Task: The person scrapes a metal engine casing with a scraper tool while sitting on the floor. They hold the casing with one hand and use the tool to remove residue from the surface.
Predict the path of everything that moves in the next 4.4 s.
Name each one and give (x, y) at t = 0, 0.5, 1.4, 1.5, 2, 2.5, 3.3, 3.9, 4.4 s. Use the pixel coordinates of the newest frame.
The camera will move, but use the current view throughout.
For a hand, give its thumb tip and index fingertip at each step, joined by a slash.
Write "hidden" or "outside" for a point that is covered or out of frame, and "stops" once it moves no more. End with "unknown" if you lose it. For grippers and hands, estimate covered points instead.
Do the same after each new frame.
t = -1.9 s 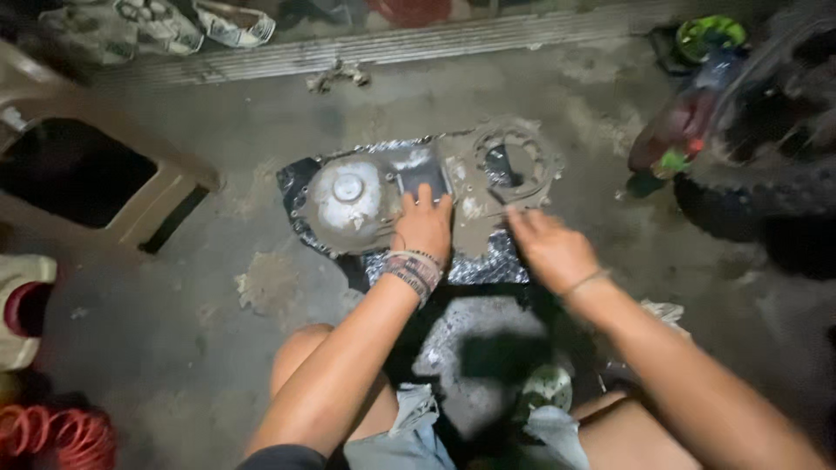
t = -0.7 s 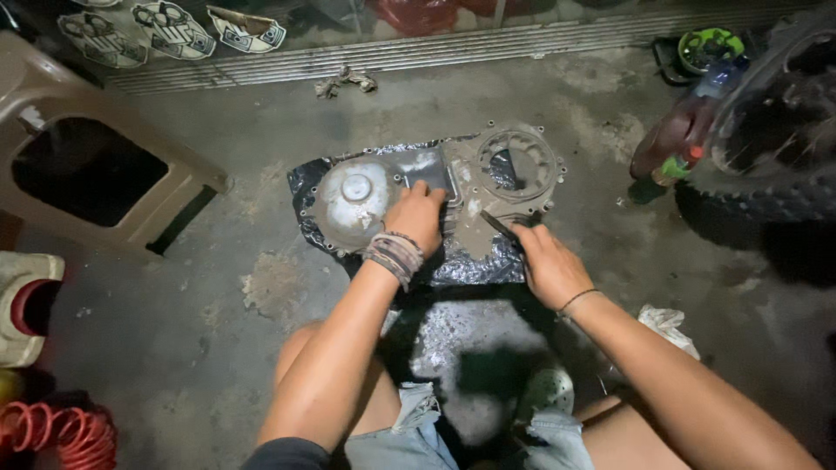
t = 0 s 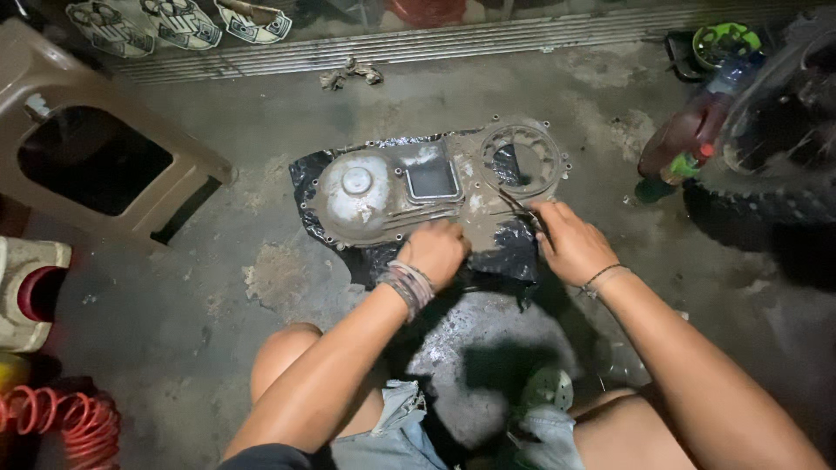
metal scraper: (525, 213) (533, 210) (557, 183) (558, 184) (528, 199) (507, 194) (503, 186) (500, 185) (511, 200)
left hand: (457, 255)/(461, 248) (448, 235)/(447, 226) (569, 262)/(565, 267) (568, 248)/(571, 248) (468, 205)/(463, 187) (431, 210)/(429, 197) (430, 206)/(431, 195) stops
right hand: (538, 237)/(530, 210) (554, 232)/(547, 207) (571, 205)/(567, 179) (571, 205)/(568, 178) (550, 211)/(536, 190) (522, 212)/(511, 190) (519, 205)/(502, 186) (521, 206)/(501, 183) (540, 227)/(519, 202)

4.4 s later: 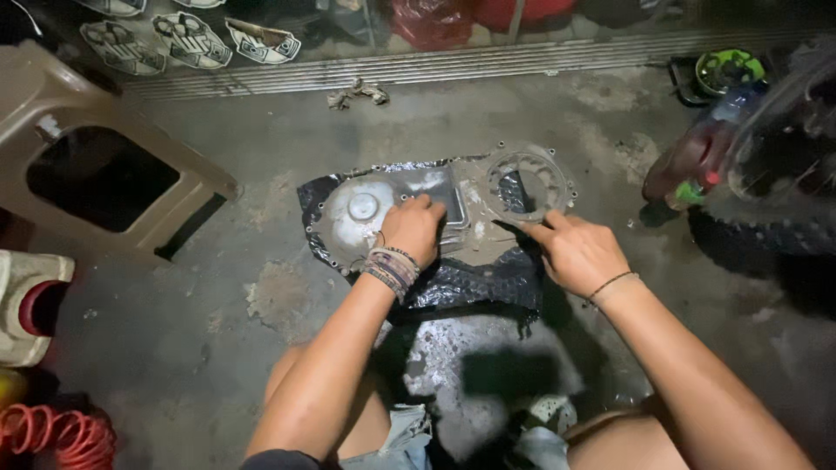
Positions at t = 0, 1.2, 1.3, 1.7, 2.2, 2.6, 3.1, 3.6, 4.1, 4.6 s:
metal scraper: (517, 228) (516, 241) (514, 245) (533, 243) (546, 237) (533, 223) (559, 234) (522, 223) (539, 235) (517, 237)
left hand: (430, 234)/(436, 223) (429, 231)/(438, 221) (429, 231)/(441, 219) (426, 233)/(434, 220) (436, 234)/(446, 216) (456, 224)/(457, 221) stops
right hand: (547, 257)/(525, 230) (529, 271)/(523, 247) (534, 275)/(524, 251) (553, 275)/(544, 248) (576, 271)/(565, 245) (565, 255)/(547, 231) (589, 265)/(577, 242) (552, 256)/(538, 230) (565, 272)/(555, 246) (529, 263)/(525, 253)

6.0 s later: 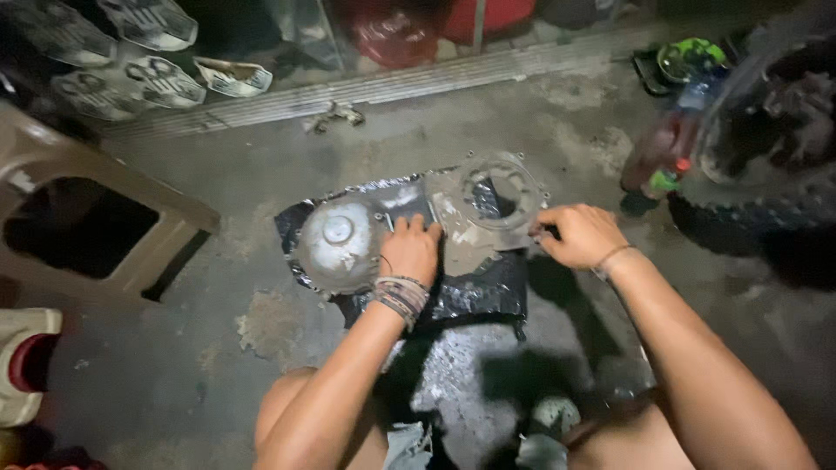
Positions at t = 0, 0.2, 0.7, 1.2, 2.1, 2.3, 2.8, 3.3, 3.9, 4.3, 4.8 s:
metal scraper: (525, 238) (529, 241) (502, 244) (510, 238) (493, 242) (494, 245) (473, 243) (463, 252) stops
left hand: (430, 235)/(435, 235) (428, 236)/(433, 235) (432, 236)/(436, 234) (430, 233)/(433, 236) (423, 238)/(429, 236) (422, 241)/(428, 237) (409, 242)/(413, 239) stops
right hand: (543, 238)/(537, 235) (553, 240)/(549, 235) (516, 243)/(513, 238) (530, 239)/(527, 236) (513, 242)/(507, 235) (512, 247)/(505, 239) (489, 239)/(484, 232) (481, 258)/(479, 254) (481, 264)/(472, 256) stops

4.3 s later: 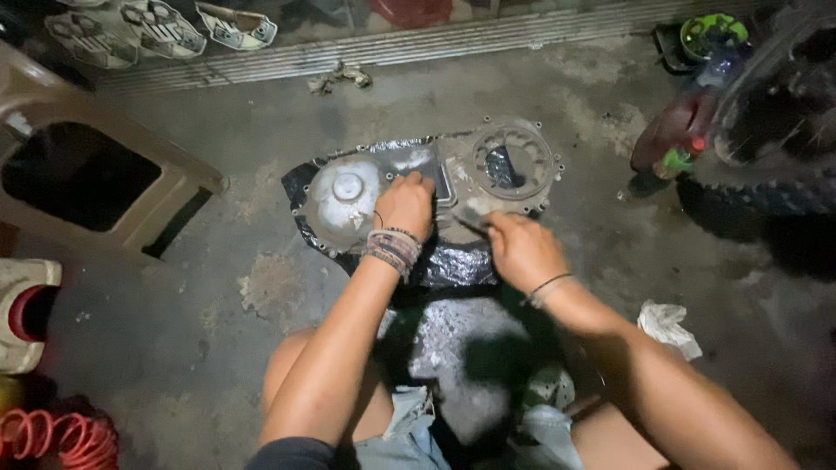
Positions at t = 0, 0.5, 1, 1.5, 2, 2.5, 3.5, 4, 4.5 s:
metal scraper: (474, 227) (470, 225) (479, 220) (480, 211) (480, 216) (475, 222) (475, 217) (471, 222) (485, 217)
right hand: (491, 232)/(482, 228) (489, 234)/(482, 228) (496, 223)/(494, 219) (503, 216)/(497, 206) (493, 214)/(492, 211) (494, 223)/(496, 217) (493, 216)/(494, 220) (489, 220)/(487, 222) (501, 220)/(509, 217)

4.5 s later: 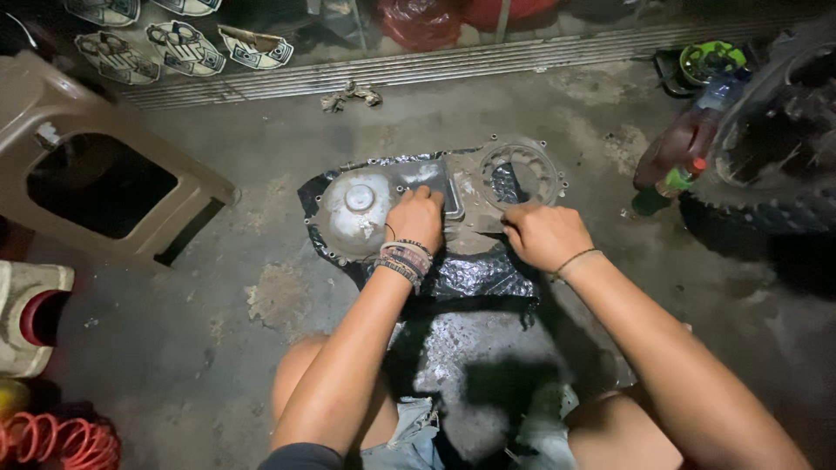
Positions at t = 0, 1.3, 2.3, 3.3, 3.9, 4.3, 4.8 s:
metal scraper: (492, 230) (483, 232) (490, 224) (482, 229) stops
left hand: (431, 210)/(436, 211) (429, 211)/(434, 209) (428, 216)/(433, 212) (422, 229)/(430, 216) (424, 223)/(425, 221) stops
right hand: (509, 232)/(517, 230) (499, 232)/(498, 232) (505, 230)/(511, 226) (497, 230)/(498, 227) (491, 231)/(491, 232) (488, 239)/(495, 236) (495, 234)/(497, 228)

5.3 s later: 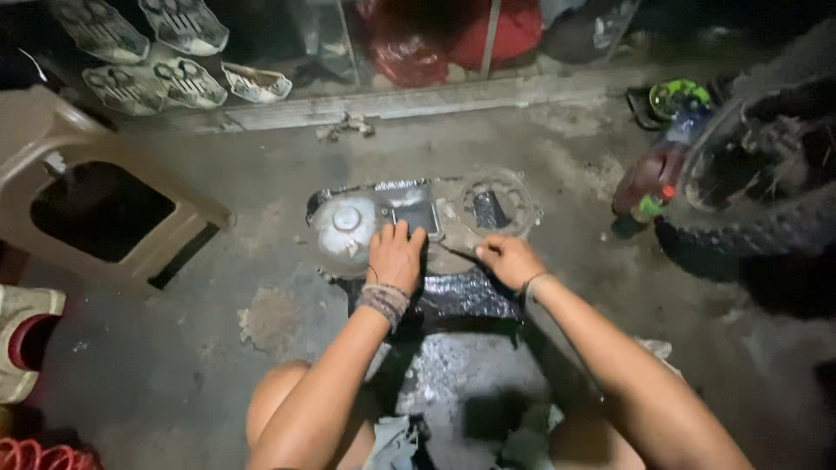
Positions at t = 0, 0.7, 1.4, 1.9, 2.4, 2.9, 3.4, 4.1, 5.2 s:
metal scraper: (462, 251) (473, 254) (460, 261) (461, 257) (459, 254) (460, 254) (462, 261) (468, 241) (466, 194)
left hand: (415, 243)/(418, 242) (415, 245)/(418, 242) (415, 245)/(419, 241) (417, 245)/(420, 242) (416, 245)/(421, 242) (417, 245)/(420, 243) (415, 246)/(420, 242) (417, 245)/(419, 243) (422, 235)/(428, 207)
right hand: (479, 250)/(478, 249) (489, 255)/(492, 250) (477, 263)/(478, 260) (476, 254)/(478, 259) (474, 250)/(475, 253) (474, 255)/(479, 255) (473, 269)/(475, 262) (482, 243)/(485, 239) (477, 197)/(481, 192)

